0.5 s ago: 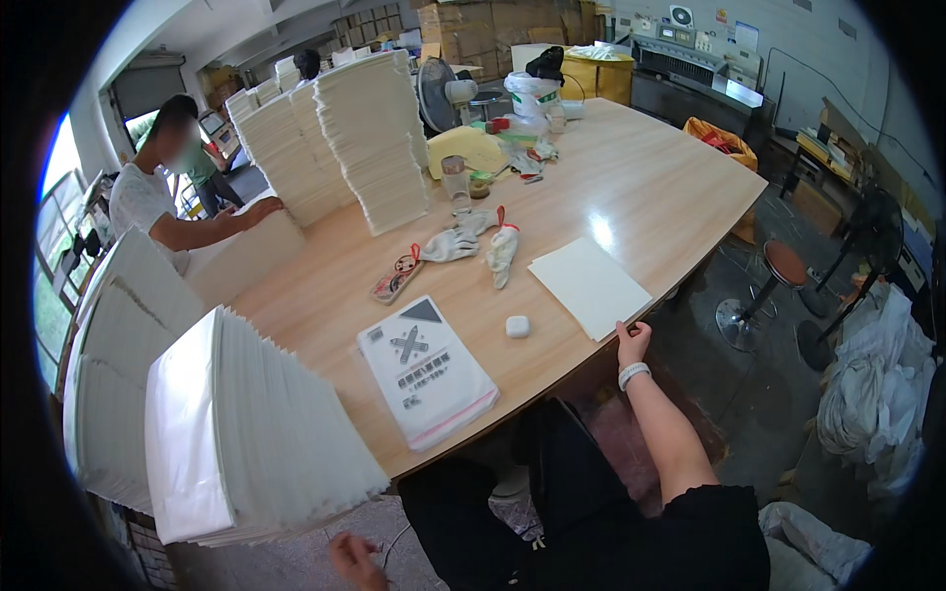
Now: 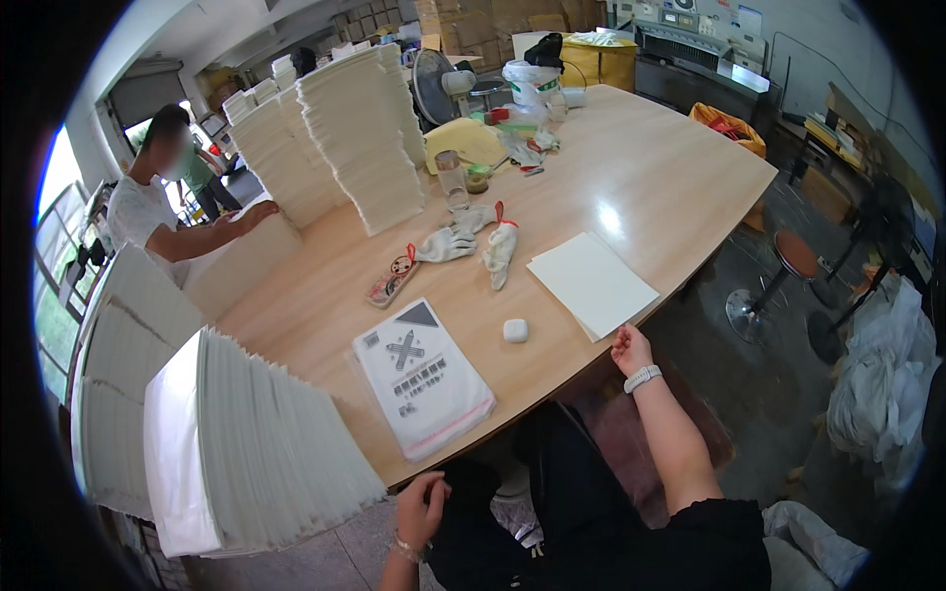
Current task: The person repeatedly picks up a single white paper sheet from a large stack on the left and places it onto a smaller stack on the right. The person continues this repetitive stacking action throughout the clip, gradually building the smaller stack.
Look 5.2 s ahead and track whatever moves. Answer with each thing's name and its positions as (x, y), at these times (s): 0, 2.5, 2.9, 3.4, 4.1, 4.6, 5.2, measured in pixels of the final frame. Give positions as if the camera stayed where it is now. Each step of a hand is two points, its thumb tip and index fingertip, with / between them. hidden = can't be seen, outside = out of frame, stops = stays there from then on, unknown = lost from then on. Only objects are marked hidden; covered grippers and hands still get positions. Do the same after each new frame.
white paper pad: (596, 282) (477, 395) (468, 393) (468, 393) (460, 403) (397, 381) (178, 451)
clear printed plastic sleeve: (421, 375) (478, 406) (471, 404) (474, 406) (460, 403) (396, 382) (178, 451)
left hand: (436, 483)/(435, 474) (523, 463)/(524, 456) (476, 479)/(493, 475) (456, 485)/(459, 477) (440, 468)/(450, 475) (384, 502)/(369, 484) (160, 559)/(146, 537)
right hand: (628, 320)/(622, 329) (521, 444)/(510, 444) (486, 481)/(488, 476) (643, 410)/(642, 408) (531, 410)/(539, 413) (475, 438)/(462, 414) (338, 429)/(318, 412)

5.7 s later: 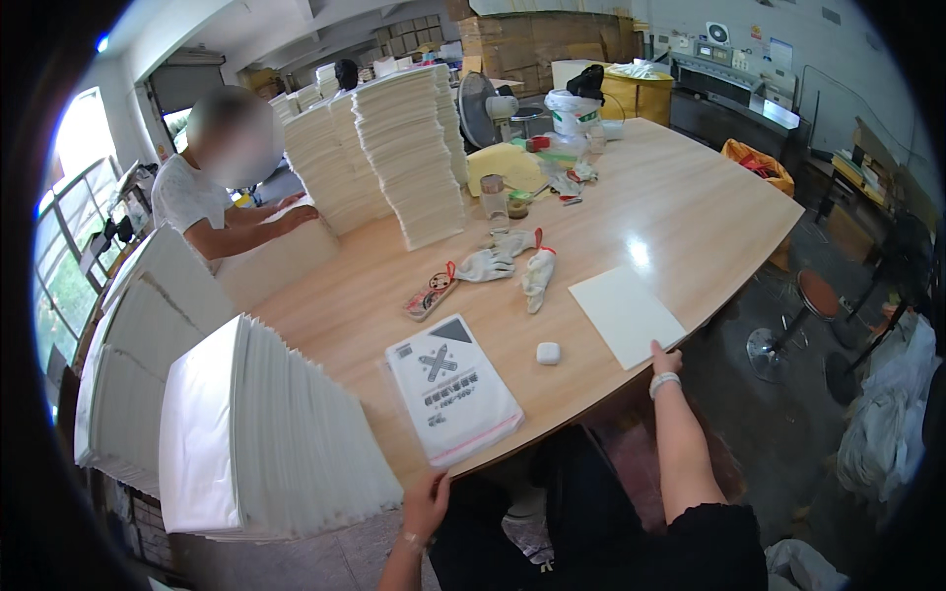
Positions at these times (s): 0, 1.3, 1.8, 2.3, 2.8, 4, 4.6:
white paper pad: (625, 315) (540, 438) (540, 474) (486, 423) (476, 428) (465, 409) (215, 431)
clear printed plastic sleeve: (451, 387) (445, 384) (478, 411) (483, 434) (477, 438) (464, 415) (208, 440)
left hand: (441, 483)/(438, 472) (459, 436)/(449, 423) (544, 484)/(540, 475) (487, 504)/(496, 499) (466, 509)/(483, 504) (458, 458)/(450, 461) (178, 484)/(173, 462)
right hand: (653, 338)/(672, 345) (587, 472)/(589, 466) (581, 516)/(584, 507) (519, 496)/(520, 497) (647, 373)/(645, 376) (528, 451)/(520, 432) (241, 448)/(239, 435)

